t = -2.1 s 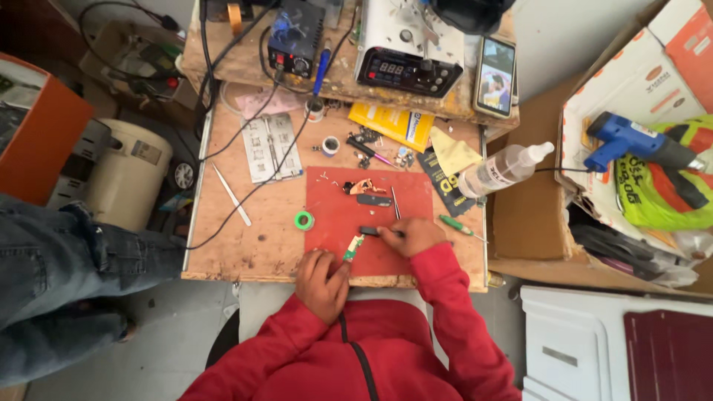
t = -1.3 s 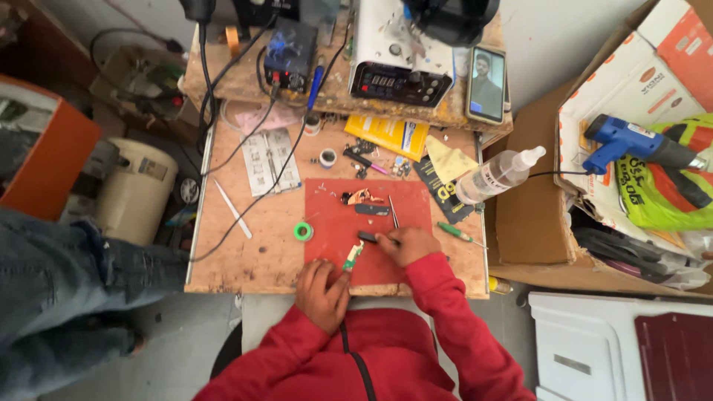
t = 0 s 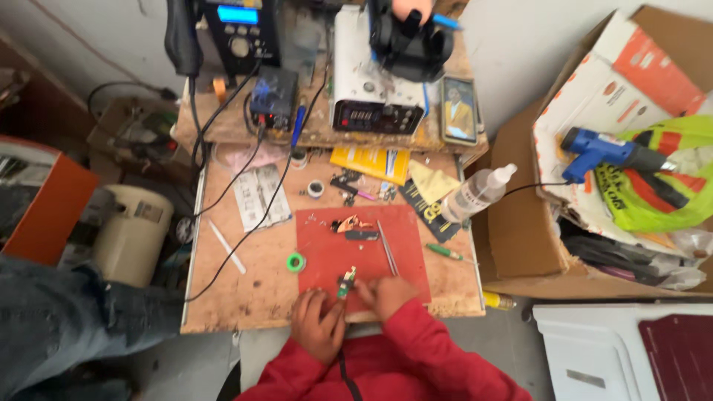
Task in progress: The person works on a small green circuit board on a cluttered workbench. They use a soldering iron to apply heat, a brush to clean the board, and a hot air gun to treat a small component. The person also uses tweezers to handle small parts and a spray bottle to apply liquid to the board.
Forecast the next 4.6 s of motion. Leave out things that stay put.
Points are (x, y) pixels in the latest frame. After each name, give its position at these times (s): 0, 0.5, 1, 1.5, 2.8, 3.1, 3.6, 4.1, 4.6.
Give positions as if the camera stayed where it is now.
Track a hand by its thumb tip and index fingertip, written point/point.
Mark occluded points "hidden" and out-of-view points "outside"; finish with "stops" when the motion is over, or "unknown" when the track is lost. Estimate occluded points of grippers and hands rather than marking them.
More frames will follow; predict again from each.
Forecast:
small black cleaning brush: (350, 286) (355, 279) (361, 272) (372, 267) (339, 268) (351, 283) (350, 280) (349, 276) (342, 265)
right hand: (362, 275)/(374, 287) (360, 280)/(373, 297) (368, 292)/(368, 258) (376, 287)/(380, 253) (349, 287)/(342, 259) (362, 300)/(350, 270) (356, 298)/(350, 266) (358, 284)/(348, 260) (353, 277)/(342, 253)

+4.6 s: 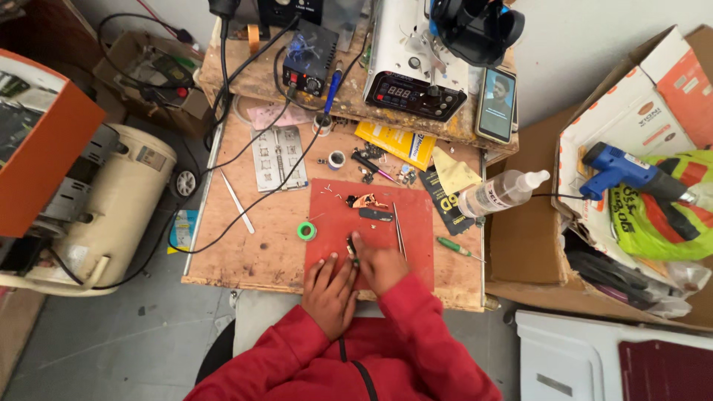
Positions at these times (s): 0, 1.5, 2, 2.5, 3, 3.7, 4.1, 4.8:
small black cleaning brush: (352, 246) (360, 262) (362, 269) (360, 266) (351, 239) (349, 235) (372, 277) (368, 273)
right hand: (362, 260)/(354, 234) (368, 276)/(363, 248) (375, 279)/(364, 257) (373, 282)/(364, 255) (360, 261)/(356, 234) (354, 251)/(350, 226) (380, 294)/(373, 268) (376, 289)/(369, 261)

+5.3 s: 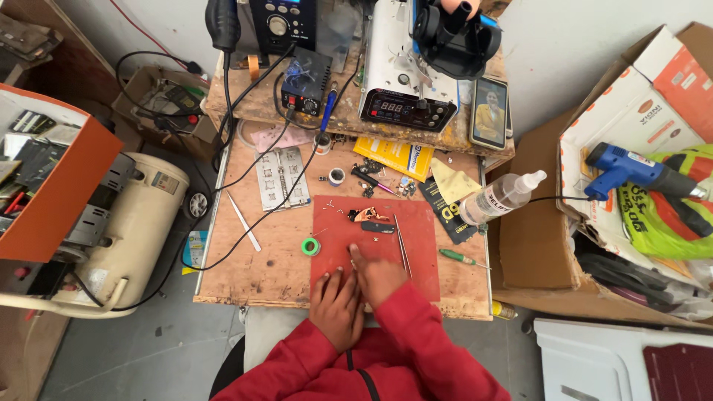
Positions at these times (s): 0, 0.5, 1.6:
right hand: (359, 272)/(355, 247) (358, 265)/(351, 242) (380, 302)/(370, 272)

